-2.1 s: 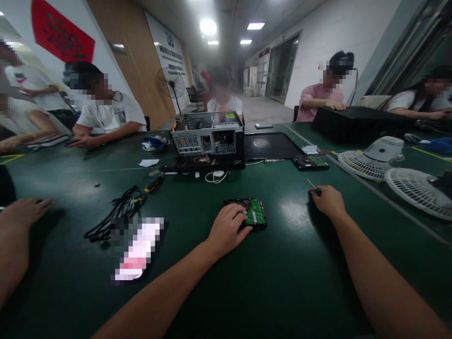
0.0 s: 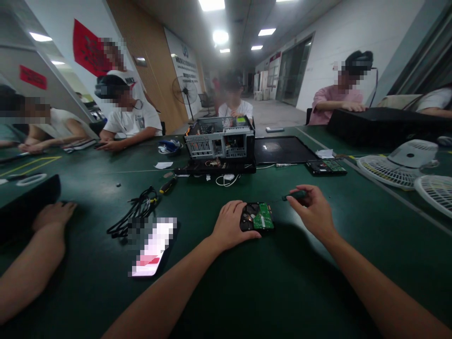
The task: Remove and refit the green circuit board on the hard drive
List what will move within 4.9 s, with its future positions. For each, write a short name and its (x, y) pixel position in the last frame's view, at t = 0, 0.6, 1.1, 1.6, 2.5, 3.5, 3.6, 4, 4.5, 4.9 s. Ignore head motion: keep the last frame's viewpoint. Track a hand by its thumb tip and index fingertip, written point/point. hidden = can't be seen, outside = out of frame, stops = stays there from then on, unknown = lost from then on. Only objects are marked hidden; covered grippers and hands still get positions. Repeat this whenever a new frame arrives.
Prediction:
green-handled screwdriver: (295, 196) (287, 198) (285, 200) (280, 197) stops
left hand: (259, 236)/(248, 203) (259, 232)/(261, 218) stops
right hand: (289, 196)/(296, 187) (284, 201)/(288, 187) (281, 203)/(286, 185) (279, 204)/(285, 186) (279, 205)/(283, 191) (279, 205)/(286, 189) (279, 205)/(287, 190) (279, 206)/(284, 191) stops

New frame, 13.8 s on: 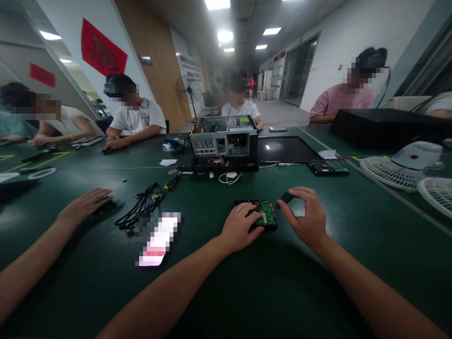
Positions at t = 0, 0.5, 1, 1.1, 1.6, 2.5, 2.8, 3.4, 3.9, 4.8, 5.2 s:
green-handled screwdriver: (285, 199) (283, 199) (285, 199) (283, 199) (290, 200) (336, 197) (337, 197) (338, 196) (277, 215) (289, 206) (291, 199)
left hand: (262, 228)/(263, 215) (261, 228)/(263, 215) (262, 228)/(263, 215) (262, 228)/(263, 215) (262, 228)/(263, 214) (262, 228)/(263, 214) (262, 228)/(263, 213) (261, 228)/(251, 197) stops
right hand: (283, 202)/(291, 191) (282, 203)/(288, 189) (281, 203)/(286, 187) (283, 204)/(286, 186) (285, 202)/(293, 185) (331, 197)/(332, 195) (333, 197)/(335, 198) (331, 195)/(334, 196) (270, 217)/(269, 218) (281, 207)/(281, 206) (292, 194)/(289, 188)

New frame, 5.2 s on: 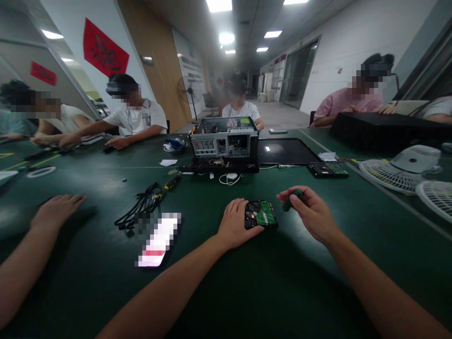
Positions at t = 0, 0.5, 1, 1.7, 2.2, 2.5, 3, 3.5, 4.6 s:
green-handled screwdriver: (291, 201) (287, 202) (287, 203) (285, 202) (286, 203) (285, 204) (285, 203) (284, 204) (281, 202)
left hand: (261, 228)/(250, 201) (261, 228)/(250, 202) (261, 227)/(250, 202) (261, 228)/(255, 204) (259, 228)/(263, 215) stops
right hand: (292, 196)/(289, 190) (287, 201)/(285, 195) (286, 201)/(284, 195) (285, 204)/(283, 195) (288, 204)/(282, 191) (287, 206)/(280, 194) (283, 205)/(281, 191) (281, 208)/(280, 194) (282, 209)/(283, 191)

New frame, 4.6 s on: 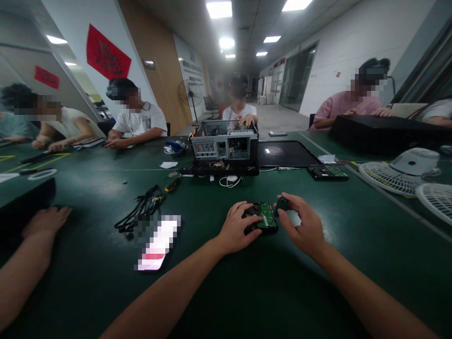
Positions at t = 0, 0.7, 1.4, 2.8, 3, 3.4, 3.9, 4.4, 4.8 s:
smartphone with lit screen: (159, 243) (159, 243) (174, 217) (184, 198) stops
left hand: (258, 232)/(261, 218) (215, 216)/(199, 204) (181, 226)/(162, 211) (256, 232)/(265, 222) (264, 233)/(267, 222) stops

